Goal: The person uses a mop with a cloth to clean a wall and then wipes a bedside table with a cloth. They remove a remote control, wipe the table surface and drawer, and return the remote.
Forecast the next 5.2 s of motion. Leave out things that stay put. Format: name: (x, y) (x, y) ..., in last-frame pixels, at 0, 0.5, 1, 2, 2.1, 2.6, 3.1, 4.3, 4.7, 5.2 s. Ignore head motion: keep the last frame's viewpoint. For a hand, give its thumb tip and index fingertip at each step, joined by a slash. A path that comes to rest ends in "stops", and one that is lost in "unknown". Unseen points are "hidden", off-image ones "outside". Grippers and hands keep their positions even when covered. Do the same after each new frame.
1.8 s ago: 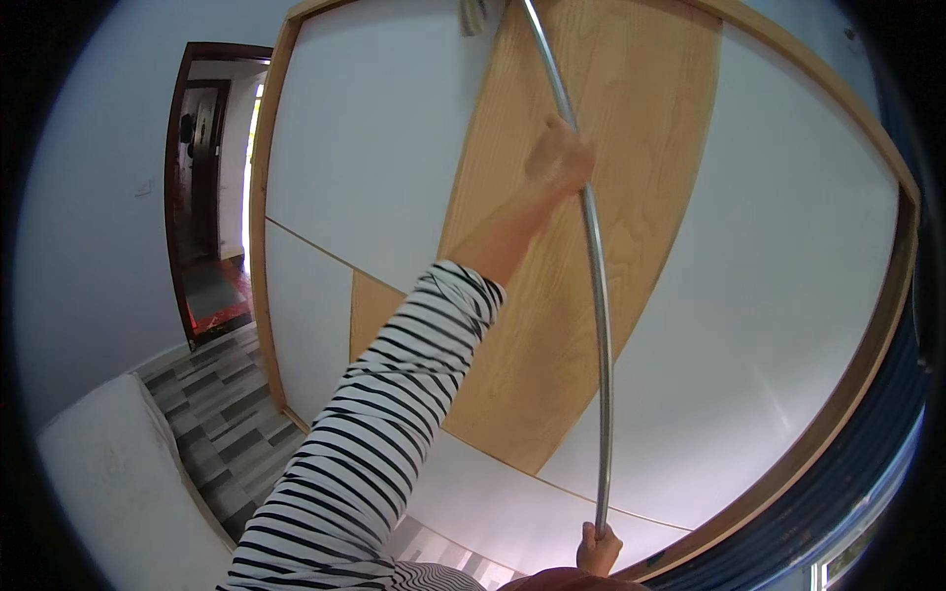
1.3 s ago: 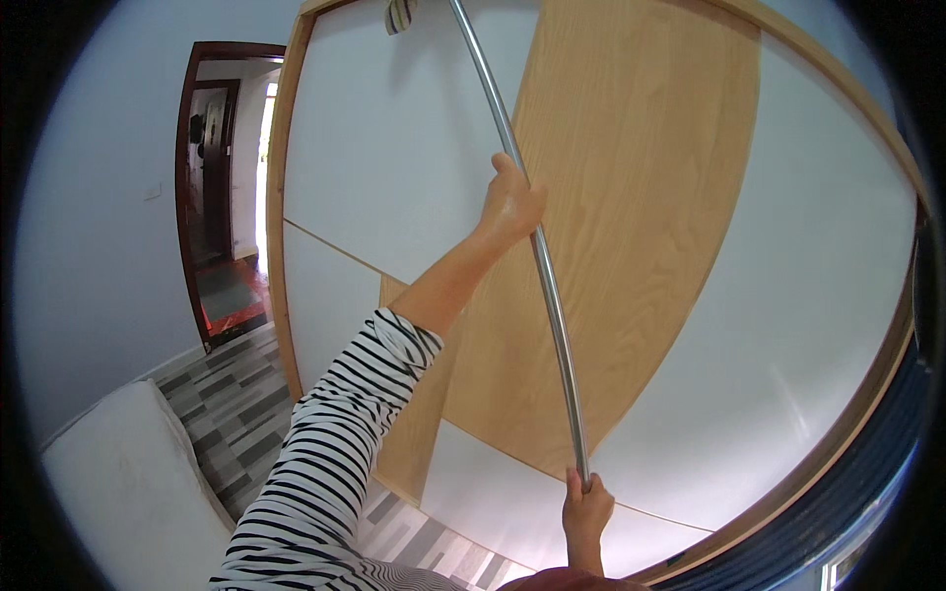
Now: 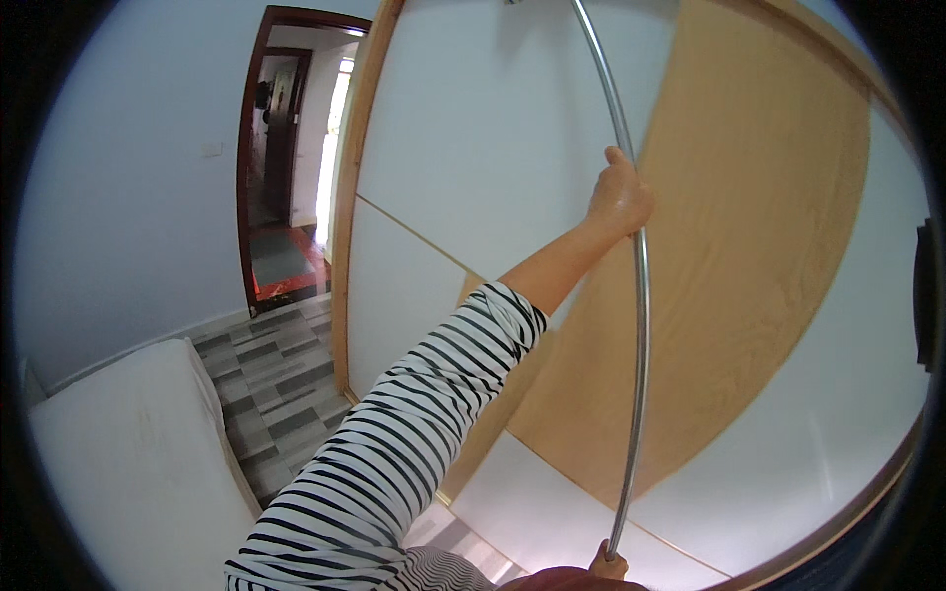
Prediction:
metal pole with forked tip: (641, 266) (487, 191) (466, 196) (797, 350) (818, 370) (757, 423) (698, 446) (711, 401) (783, 529) outside
pale green cloth: hidden (388, 7) outside (721, 42) (764, 77) (752, 120) (731, 175) (680, 112) (742, 190) (743, 406)
left hand: (636, 189)/(614, 168) (478, 104)/(467, 97) (458, 112)/(448, 108) (797, 446)/(788, 415) (809, 466)/(802, 435) (733, 534)/(723, 514) (761, 391)/(747, 374) (755, 307)/(740, 289) (841, 452)/(826, 431) outside
right hand: (597, 545)/(600, 555) (522, 443)/(534, 466) (512, 462)/(519, 476) outside outside outside outside outside outside unknown

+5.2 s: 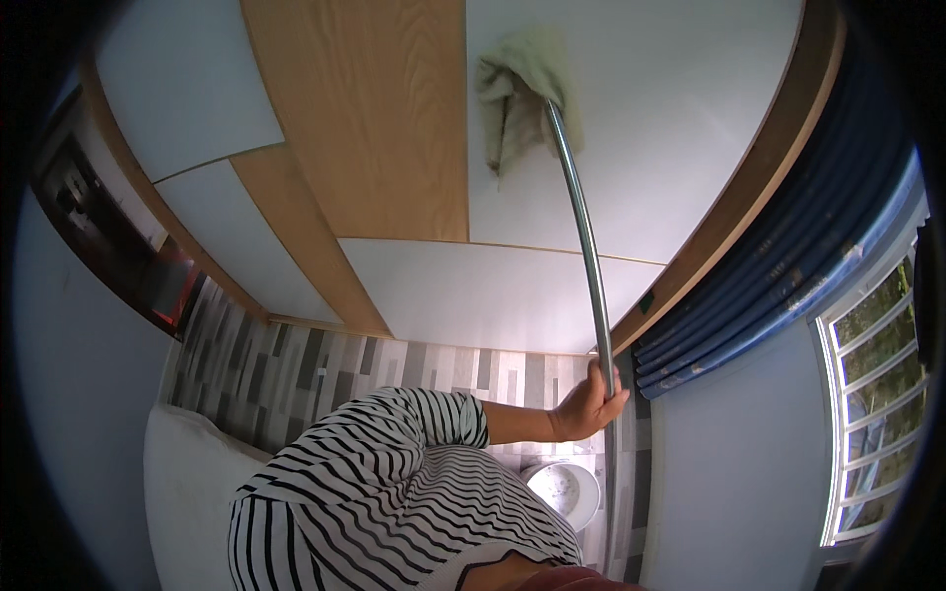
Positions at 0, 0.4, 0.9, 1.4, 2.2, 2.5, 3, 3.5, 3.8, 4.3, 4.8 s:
metal pole with forked tip: (603, 337) (601, 277) (583, 267) (569, 402) (548, 378) (536, 347) (549, 354) (523, 370) (526, 360) (526, 328) (507, 321)
pale green cloth: (525, 92) (505, 65) (476, 111) (422, 240) (396, 208) (365, 167) (378, 179) (360, 215) (390, 188) (374, 151) (325, 175)
left hand: (625, 391)/(614, 374) (624, 312)/(608, 301) (585, 287)/(565, 285) (530, 356)/(529, 363) (513, 335)/(510, 334) (494, 304)/(490, 306) (506, 317)/(499, 316) (484, 330)/(479, 333) (492, 324)/(486, 326) (479, 296)/(474, 296) (465, 284)/(459, 282)
right hand: (593, 570)/(598, 580) (592, 536)/(595, 545) (616, 520)/(622, 533) (699, 536)/(700, 549) (671, 525)/(676, 524) (651, 500)/(659, 504) (664, 505)/(667, 512) (654, 504)/(657, 512) (643, 516)/(650, 521) (634, 503)/(639, 513) (651, 473)/(655, 480)

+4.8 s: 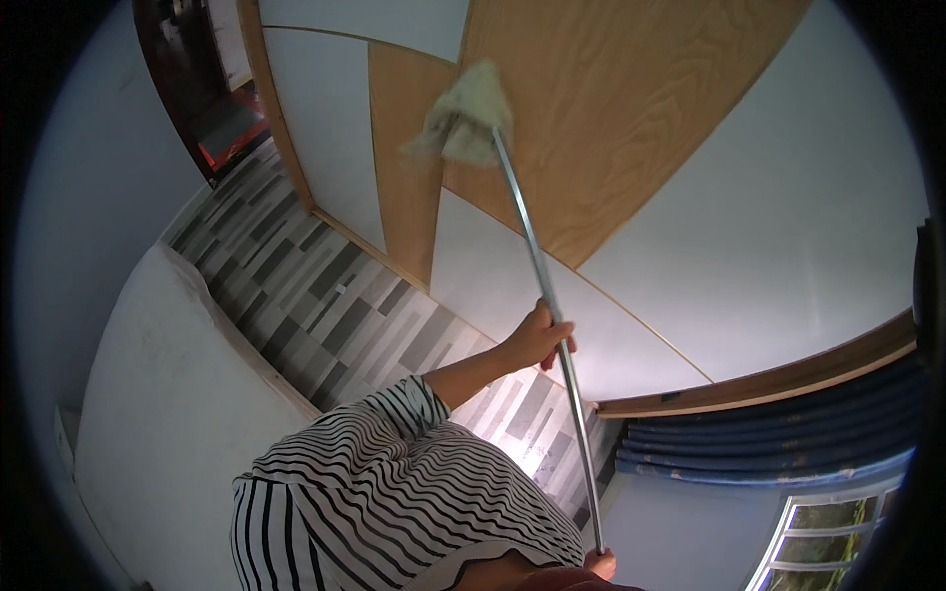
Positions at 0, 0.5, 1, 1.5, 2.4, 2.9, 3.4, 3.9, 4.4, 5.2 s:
metal pole with forked tip: (568, 362) (518, 384) (564, 483) (706, 512) (540, 535) (505, 515) (534, 531) (513, 518) (499, 469) (495, 306)
pale green cloth: (466, 118) (451, 166) (582, 260) (795, 310) (628, 349) (552, 315) (576, 361) (533, 340) (438, 269) (404, 136)
left hand: (568, 323)/(558, 315) (524, 333)/(520, 341) (594, 466)/(589, 477) (752, 501)/(748, 490) (577, 487)/(567, 488) (531, 455)/(522, 458) (558, 486)/(554, 490) (517, 445)/(518, 447) (483, 403)/(482, 408) (519, 351)/(516, 360)
right hand: (599, 545)/(599, 552) (572, 550)/(572, 560) outside outside outside outside outside (510, 582)/(527, 575) (530, 552)/(542, 552) (484, 402)/(486, 404)

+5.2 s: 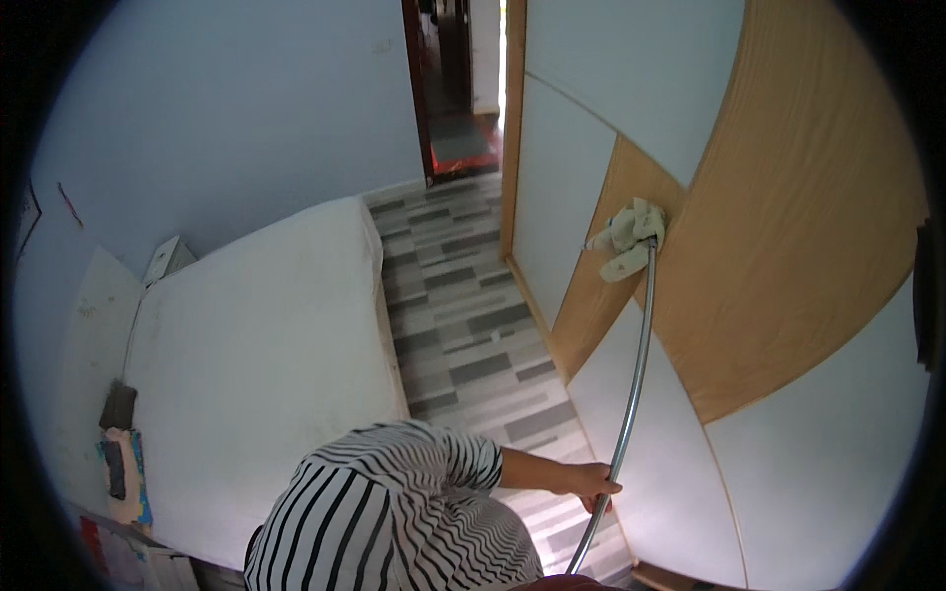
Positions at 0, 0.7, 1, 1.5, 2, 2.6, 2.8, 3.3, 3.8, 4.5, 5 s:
metal pole with forked tip: (625, 436) (576, 423) (604, 383) (639, 368) (612, 364) (595, 283) (579, 300) (537, 297) (570, 386) (713, 327) (738, 306)
pale green cloth: (630, 236) (578, 252) (619, 124) (647, 54) (571, 133) (558, 77) (555, 99) (475, 120) (501, 213) (325, 138) (374, 312)
left hand: (619, 487)/(610, 493) (590, 429)/(584, 440) (614, 371)/(616, 398) (645, 280)/(659, 315) (607, 303)/(621, 333) (624, 249)/(627, 290) (625, 309)/(613, 342) (568, 273)/(570, 302) (449, 193)/(475, 203) (284, 130)/(301, 115) (330, 294)/(349, 284)
right hand: (557, 511)/(556, 512) (560, 458)/(557, 461) (559, 453)/(556, 456) (568, 452)/(565, 456) (572, 438)/(569, 446) (543, 408)/(544, 418) (540, 396)/(541, 407) (548, 400)/(550, 412) (567, 436)/(579, 450) (646, 411)/(641, 434) (695, 327)/(688, 353)

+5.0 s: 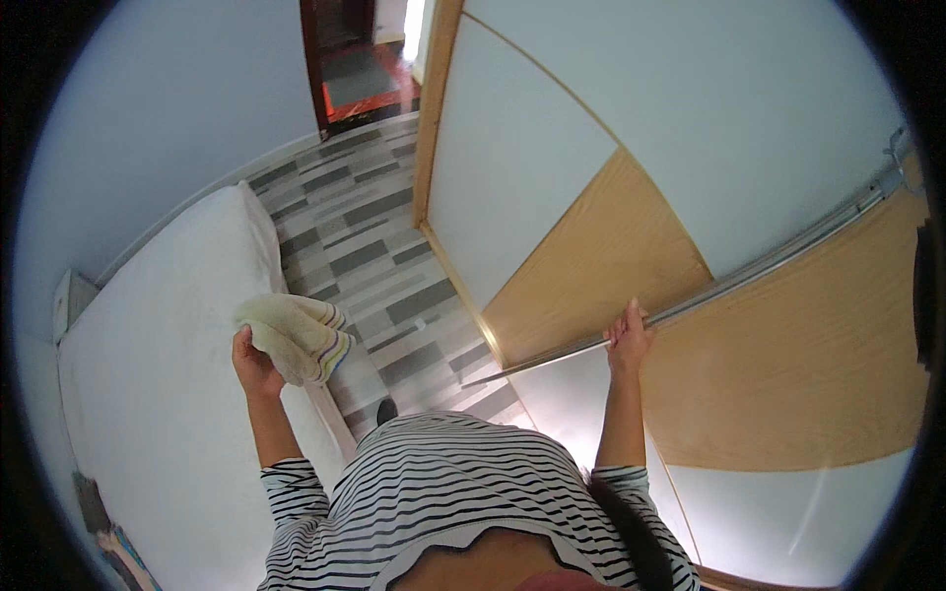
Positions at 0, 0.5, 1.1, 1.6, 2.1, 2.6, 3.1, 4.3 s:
metal pole with forked tip: (695, 300) (658, 271) (646, 254) (539, 120) (477, 71) (465, 85) (413, 35) (413, 35)
pale green cloth: (296, 335) (241, 367) (268, 326) (296, 241) (294, 204) (258, 166) (370, 141) (488, 341)
left hand: (244, 328)/(262, 310) (205, 367)/(217, 349) (242, 318)/(257, 309) (267, 234)/(281, 232) (265, 197)/(275, 195) (258, 162)/(267, 159) (352, 130)/(360, 134) (231, 217)/(238, 224)
right hand: (635, 300)/(630, 326) (623, 266)/(613, 286) (582, 295)/(617, 307) (502, 188)/(498, 207) (446, 110)/(449, 130) (435, 131)/(465, 135) (369, 147)/(386, 143) (499, 323)/(511, 328)

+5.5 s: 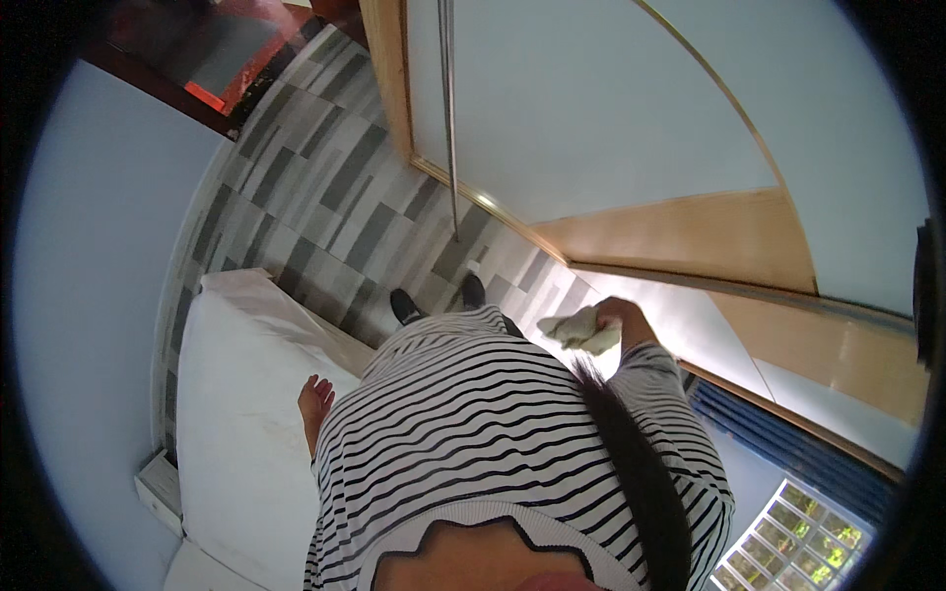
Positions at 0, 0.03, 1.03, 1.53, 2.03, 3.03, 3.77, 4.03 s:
pale green cloth: (581, 329) (579, 340) (436, 230) (230, 134) (125, 152) (77, 302) (80, 402) (77, 409)
left hand: (309, 375)/(316, 373) (312, 378)/(318, 377) (317, 363)/(319, 365) (271, 338)/(277, 337) (261, 340)/(267, 342) (73, 317)/(78, 299) (78, 422)/(84, 408) (106, 455)/(109, 448)
right hand: (602, 321)/(601, 320) (599, 332)/(598, 332) (435, 233)/(462, 233) (220, 118)/(239, 114) (123, 128)/(122, 142) (68, 302)/(73, 307) (76, 390)/(84, 395) (68, 404)/(75, 412)

